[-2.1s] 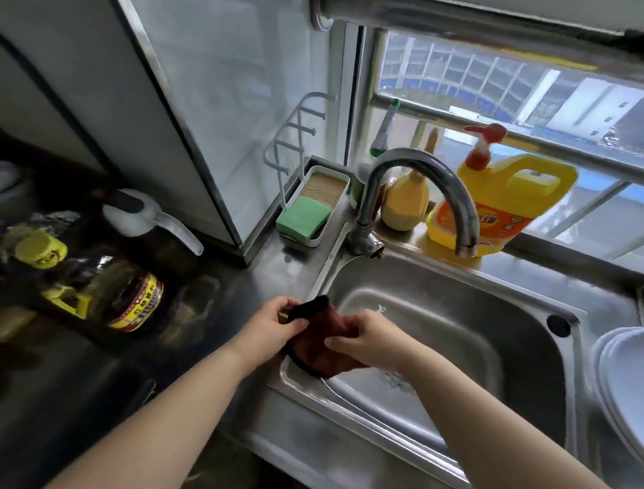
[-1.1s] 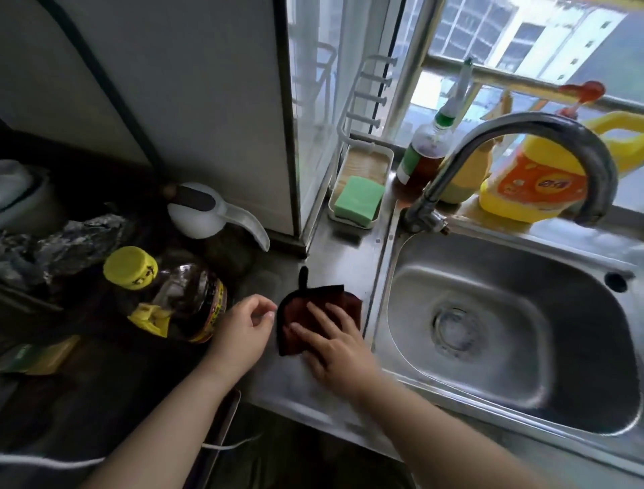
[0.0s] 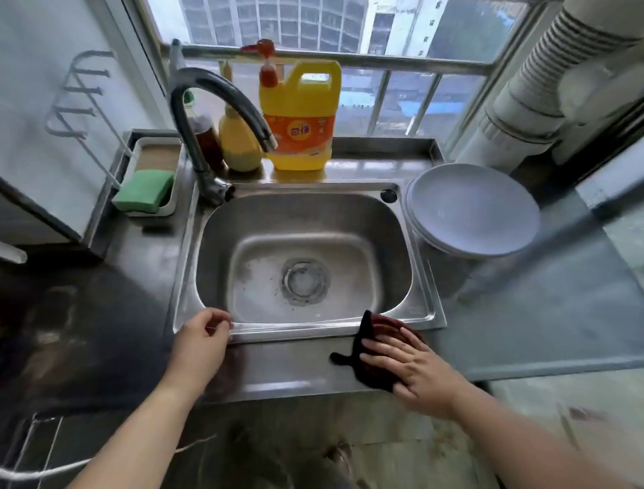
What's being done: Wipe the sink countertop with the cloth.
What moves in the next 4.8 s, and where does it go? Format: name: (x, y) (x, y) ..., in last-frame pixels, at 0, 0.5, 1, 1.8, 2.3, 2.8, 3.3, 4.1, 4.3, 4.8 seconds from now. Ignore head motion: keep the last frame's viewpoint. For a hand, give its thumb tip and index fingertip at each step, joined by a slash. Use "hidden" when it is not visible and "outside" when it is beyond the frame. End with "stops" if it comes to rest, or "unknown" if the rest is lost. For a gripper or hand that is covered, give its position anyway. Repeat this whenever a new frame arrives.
dark red cloth with black trim: (382, 347) (440, 329) (476, 304) (528, 317) (528, 298) (555, 232) (569, 224) (534, 312) (574, 316) (485, 301)
left hand: (225, 325)/(234, 323) (294, 320)/(305, 318) (306, 303)/(318, 302) (486, 302)/(495, 304) (520, 271)/(527, 269) (506, 274)/(522, 271) (493, 277)/(506, 273) (496, 285)/(511, 283) (487, 286)/(501, 285) (415, 276)/(427, 274)
right hand: (395, 388)/(361, 358) (410, 350)/(422, 316) (461, 305)/(460, 280) (509, 331)/(499, 307) (511, 325)/(498, 298) (530, 241)/(530, 220) (544, 229)/(546, 210) (513, 336)/(505, 308) (554, 334)/(544, 309) (456, 315)/(459, 294)

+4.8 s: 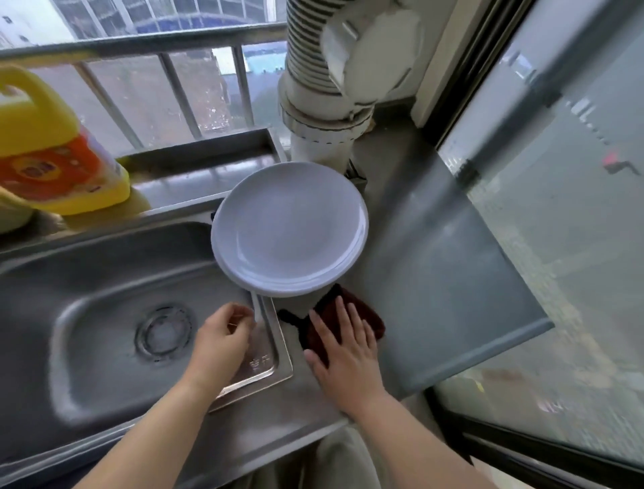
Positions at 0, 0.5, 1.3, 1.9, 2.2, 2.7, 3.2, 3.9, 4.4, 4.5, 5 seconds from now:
dark red cloth with black trim: (340, 321) (333, 341) stops
stack of white plates: (290, 228) (289, 229) (379, 237) (442, 205) (444, 203) (494, 230) (452, 222) (427, 223) stops
small white bowl: hidden hidden hidden (425, 267) (426, 263) (415, 227) (370, 200) (356, 208) (406, 214) (420, 211) (437, 208)
left hand: (246, 320)/(256, 317) (225, 252)/(233, 258) (311, 242)/(313, 238) (305, 242)/(307, 235) (331, 251)/(337, 247) (427, 234)/(415, 237) (344, 215)/(350, 206) (329, 226)/(332, 210) (382, 227)/(371, 216) (396, 223)/(385, 212) (378, 200)/(362, 200)
right hand: (307, 350)/(315, 317) (360, 238)/(356, 252) (422, 283)/(420, 267) (470, 248)/(474, 225) (477, 243)/(481, 221) (532, 275)/(533, 255) (482, 265)/(484, 246) (457, 260)/(455, 251) (492, 242)/(499, 243) (494, 242)/(499, 238) (457, 247)/(455, 248)

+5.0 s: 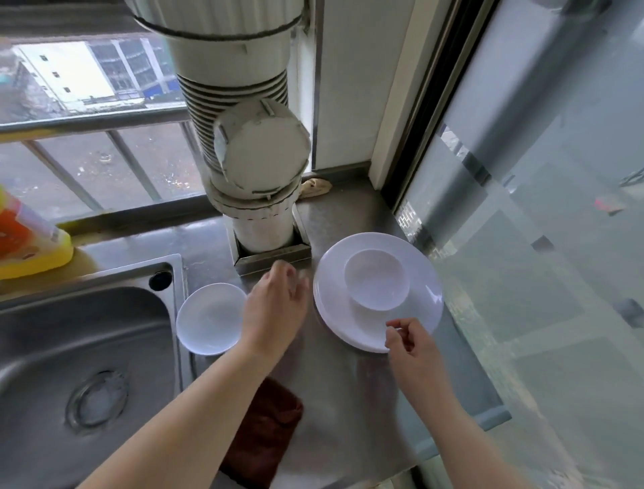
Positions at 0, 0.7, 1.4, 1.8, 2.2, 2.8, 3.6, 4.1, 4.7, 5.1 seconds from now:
dark red cloth with black trim: (266, 432) (266, 432) (266, 432) (266, 432) (288, 325) (227, 352) (115, 248) (202, 245) (221, 315) (281, 305)
small white bowl: (212, 319) (241, 301) (379, 272) stops
left hand: (302, 276)/(289, 274) (205, 320)/(209, 303) (255, 312)/(263, 305) (195, 332)/(202, 323) (146, 350)/(155, 344) (103, 371)/(112, 362) (63, 375)/(64, 365) (70, 372)/(73, 364) (148, 359)/(154, 354) (151, 369)/(158, 364)
right hand: (389, 327)/(385, 329) (300, 325)/(298, 324) (401, 286)/(401, 285) (268, 393)/(283, 355) (268, 340)/(292, 301) (193, 388)/(200, 344) (94, 263)/(98, 237) (183, 262)/(185, 236) (205, 343)/(195, 313) (265, 326)/(272, 296)

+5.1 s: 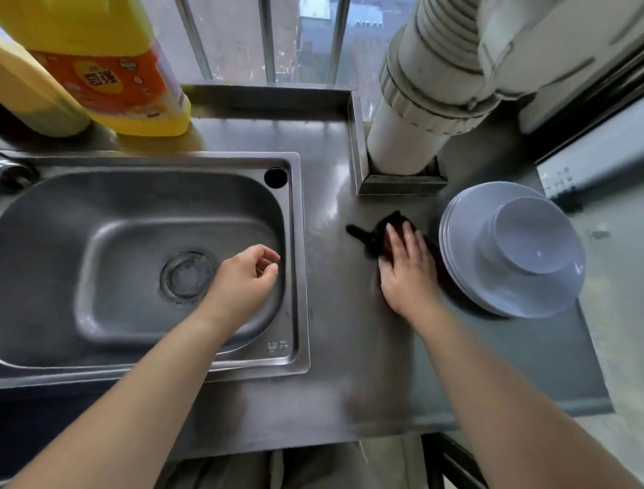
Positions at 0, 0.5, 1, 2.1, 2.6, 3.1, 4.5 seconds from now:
dark red cloth with black trim: (392, 238) (308, 334) outside (82, 287) (112, 168) (288, 205) (35, 358)
left hand: (273, 266)/(280, 263) (171, 320)/(179, 312) outside outside (57, 246)/(63, 241) (140, 264)/(140, 260) outside
right hand: (379, 255)/(389, 225) (285, 360)/(287, 326) outside (76, 281)/(83, 253) (143, 187)/(105, 170) (272, 239)/(281, 242) outside/(32, 339)

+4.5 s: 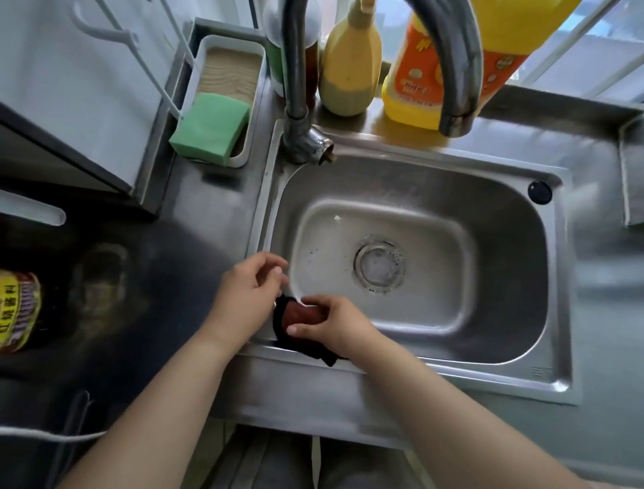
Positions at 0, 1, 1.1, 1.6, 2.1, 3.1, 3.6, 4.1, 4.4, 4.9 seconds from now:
dark red cloth with black trim: (302, 326) (292, 219) (285, 246) (294, 212) (393, 200) (462, 221) (443, 278) (341, 325) (330, 321) (296, 301)
left hand: (276, 268)/(288, 265) (246, 226)/(260, 221) (250, 225)/(264, 221) (281, 235)/(295, 229) (322, 248)/(337, 244) (356, 257)/(376, 256) (353, 266)/(370, 264) (313, 268)/(328, 265) (302, 263)/(317, 260) (284, 250)/(300, 244)
right hand: (286, 330)/(296, 307) (287, 228)/(293, 204) (284, 257)/(283, 234) (293, 220)/(293, 205) (382, 203)/(396, 191) (459, 211)/(470, 211) (439, 277)/(434, 260) (344, 321)/(333, 311) (327, 326)/(322, 314) (298, 306)/(297, 309)

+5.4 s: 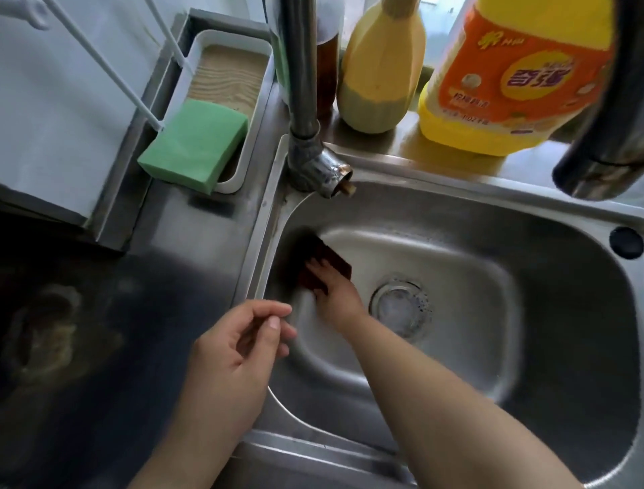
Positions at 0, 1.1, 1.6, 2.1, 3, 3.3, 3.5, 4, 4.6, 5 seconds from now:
dark red cloth with black trim: (322, 264) (366, 249) (458, 286) (467, 345) (332, 366) (317, 332) (330, 283) (450, 292) (408, 367) (379, 357)
left hand: (277, 320)/(295, 315) (340, 317)/(360, 314) (362, 323)/(383, 321) (363, 328)/(385, 329) (301, 323)/(320, 320) (293, 319)/(311, 314) (289, 328)/(307, 323) (309, 337)/(329, 335) (291, 348)/(311, 347) (238, 354)/(256, 350)
right hand: (316, 288)/(307, 262) (388, 253)/(365, 242) (471, 294)/(452, 280) (498, 370)/(474, 352) (346, 386)/(331, 366) (332, 350)/(314, 325) (342, 294)/(330, 271) (459, 305)/(447, 283) (414, 372)/(390, 349) (387, 356)/(371, 326)

